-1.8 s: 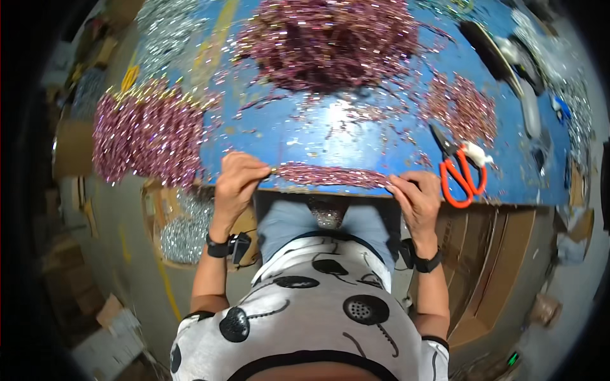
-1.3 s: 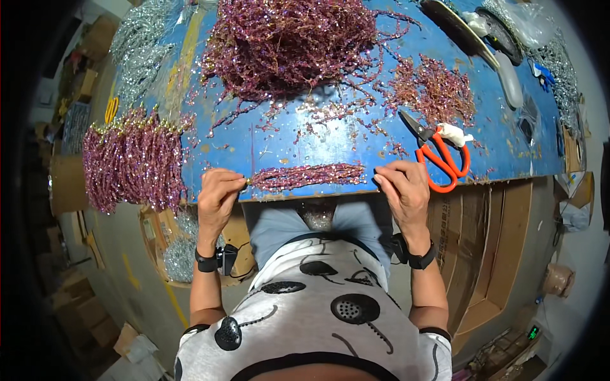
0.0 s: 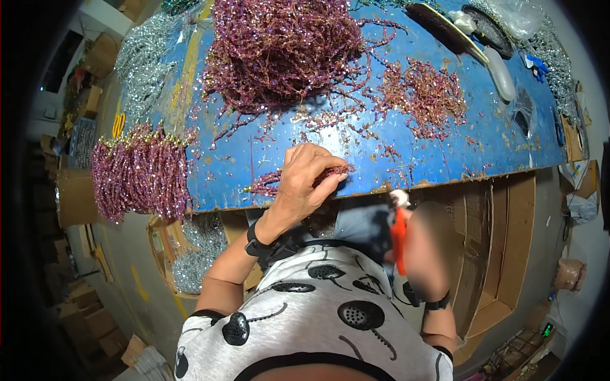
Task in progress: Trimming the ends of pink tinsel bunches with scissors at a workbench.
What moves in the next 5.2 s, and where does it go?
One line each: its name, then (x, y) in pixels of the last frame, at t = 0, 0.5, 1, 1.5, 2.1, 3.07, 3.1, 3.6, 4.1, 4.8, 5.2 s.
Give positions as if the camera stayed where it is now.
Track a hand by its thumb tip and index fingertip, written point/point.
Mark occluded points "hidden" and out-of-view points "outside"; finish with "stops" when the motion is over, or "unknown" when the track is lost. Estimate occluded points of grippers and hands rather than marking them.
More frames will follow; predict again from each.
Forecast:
orange-handled scissors: (399, 229) (366, 223) (366, 220) (400, 203) (438, 142) (441, 147) stops
pink tinsel bunch: (299, 178) (295, 182) (301, 187) (297, 178) (309, 174) (251, 234) (222, 242) hidden hidden hidden hidden
left hand: (340, 177)/(340, 165) (337, 184)/(338, 171) (344, 189)/(347, 179) (343, 180)/(335, 142) (255, 193)/(251, 185) (211, 205)/(223, 188) (190, 210)/(202, 192) (116, 152)/(105, 145) (247, 32)/(235, 25) (232, 36)/(230, 29) (133, 44)/(136, 36)
right hand: (379, 250)/(395, 210) (350, 256)/(364, 208) (352, 249)/(363, 211) (394, 224)/(393, 205) (441, 156)/(452, 137) (312, 208)/(306, 192) (316, 209)/(309, 193) (329, 216)/(324, 206) (339, 217)/(334, 207) (338, 221)/(333, 209) (354, 214)/(350, 201)

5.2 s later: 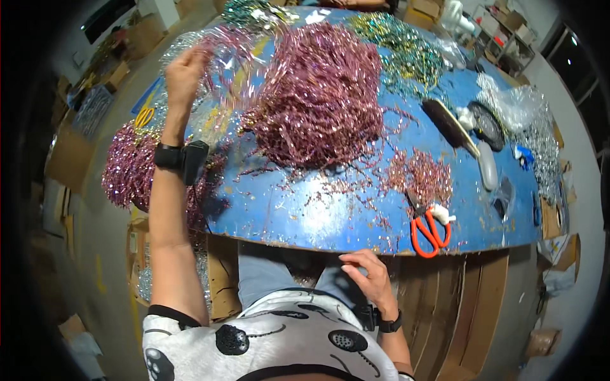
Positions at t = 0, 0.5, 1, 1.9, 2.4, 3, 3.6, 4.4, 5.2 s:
pink tinsel bunch: (232, 59) (204, 104) (332, 238) (298, 243) (299, 248) (323, 244) (325, 272) (332, 272) (344, 267)
left hand: (203, 54)/(207, 47) (178, 98)/(182, 84) (320, 246)/(326, 228) (271, 229)/(275, 216) (281, 240)/(285, 227) (297, 230)/(299, 219) (298, 268)/(302, 261) (299, 277)/(303, 269) (301, 270)/(305, 265)
right hand: (345, 269)/(344, 259) (379, 223)/(393, 199) (326, 236)/(317, 207) unknown

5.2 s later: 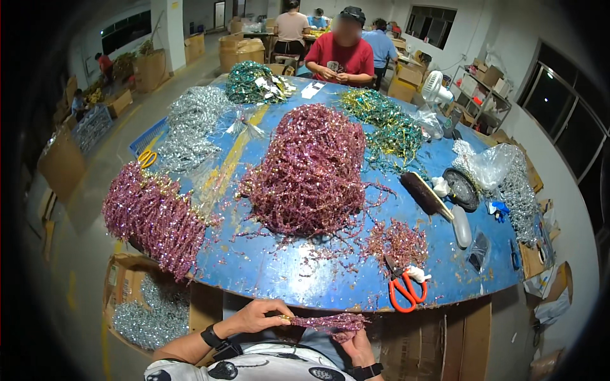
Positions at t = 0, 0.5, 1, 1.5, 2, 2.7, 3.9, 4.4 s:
pink tinsel bunch: (327, 323) (275, 322) (303, 279) (297, 289) (290, 271) (303, 317) (283, 313) (293, 322)
left hand: (287, 323)/(291, 319) (262, 300)/(266, 294) (283, 272)/(273, 259) (289, 290)/(281, 277) (286, 296)/(284, 277) (272, 302)/(275, 293) (275, 309)/(279, 303) (258, 309)/(259, 305)
right hand: (357, 317)/(351, 320) (374, 324)/(352, 328) (345, 323)/(336, 325) (344, 328)/(335, 331) (341, 335)/(335, 328) (315, 338)/(309, 328) (329, 332)/(329, 316) (306, 345)/(300, 335)

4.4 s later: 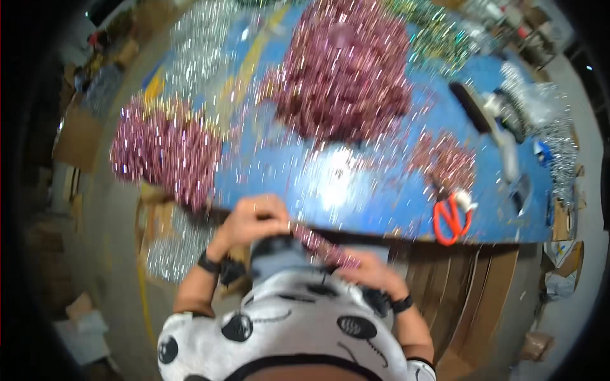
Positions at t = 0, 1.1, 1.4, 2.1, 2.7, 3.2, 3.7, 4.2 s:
pink tinsel bunch: (324, 248) (340, 205) (339, 205) (341, 203) (328, 206) stops
left hand: (286, 235)/(286, 230) (283, 201)/(283, 197) (281, 198)/(282, 193) (281, 196)/(284, 191) (273, 199)/(278, 195) (267, 199)/(270, 192) (271, 201)/(274, 195) (259, 202)/(264, 196)
right hand: (336, 274)/(330, 262) (413, 244)/(425, 230) outside/(548, 354) (469, 255)/(476, 236) (374, 222)/(372, 206) (386, 226)/(384, 212) (376, 223)/(379, 206) (400, 223)/(414, 205)

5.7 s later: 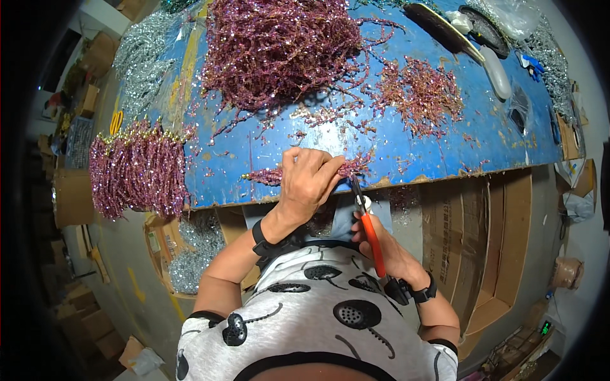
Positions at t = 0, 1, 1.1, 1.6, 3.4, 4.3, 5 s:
orange-handled scissors: (368, 224) (369, 218) (369, 219) (366, 218) (361, 217) (377, 212) (368, 215)
left hand: (339, 175)/(341, 160) (341, 178)/(345, 165) (338, 178)/(343, 165) (335, 180)/(341, 168) (330, 181)/(338, 170) (333, 179)/(330, 170) (338, 165)/(335, 156)
right hand: (363, 247)/(355, 218) (363, 228)/(359, 219) (362, 234)/(356, 221) (356, 237)/(350, 218) (348, 238)/(352, 218) (371, 231)/(363, 214) (366, 233)/(360, 219)

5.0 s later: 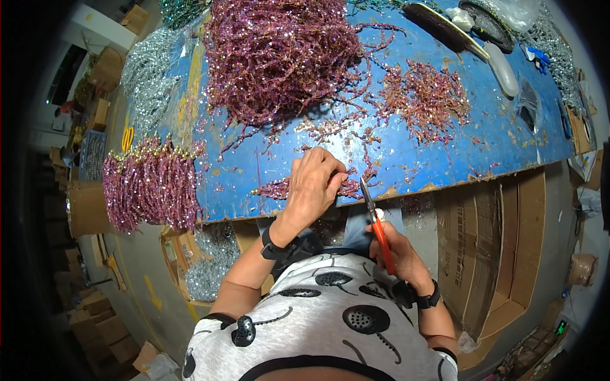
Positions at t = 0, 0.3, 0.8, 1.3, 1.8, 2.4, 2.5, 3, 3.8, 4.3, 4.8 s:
orange-handled scissors: (376, 225) (379, 225) (372, 225) (372, 223) (375, 221) (397, 231) (392, 233) (378, 237) (426, 161) stops
pink tinsel bunch: (305, 189) (308, 188) (306, 188) (306, 189) (306, 190) (310, 193) (311, 193) (310, 192) (311, 186) (317, 181) (309, 182)
left hand: (344, 177)/(341, 168) (340, 174)/(341, 165) (335, 176)/(332, 165) (337, 182)/(332, 165) (337, 186)/(332, 158) (349, 196)/(351, 187) (348, 195)/(348, 186) (347, 193)/(346, 187) (266, 192)/(261, 174) (267, 198)/(264, 189) (258, 196)/(259, 187)
right hand: (375, 243)/(369, 229) (376, 248)/(373, 227) (363, 254)/(373, 217) (361, 253)/(378, 215) (375, 239)/(384, 213) (394, 250)/(389, 225) (388, 255)/(385, 230) (363, 259)/(379, 231) (426, 175)/(441, 149) (376, 175)/(367, 157) (359, 180)/(352, 165)

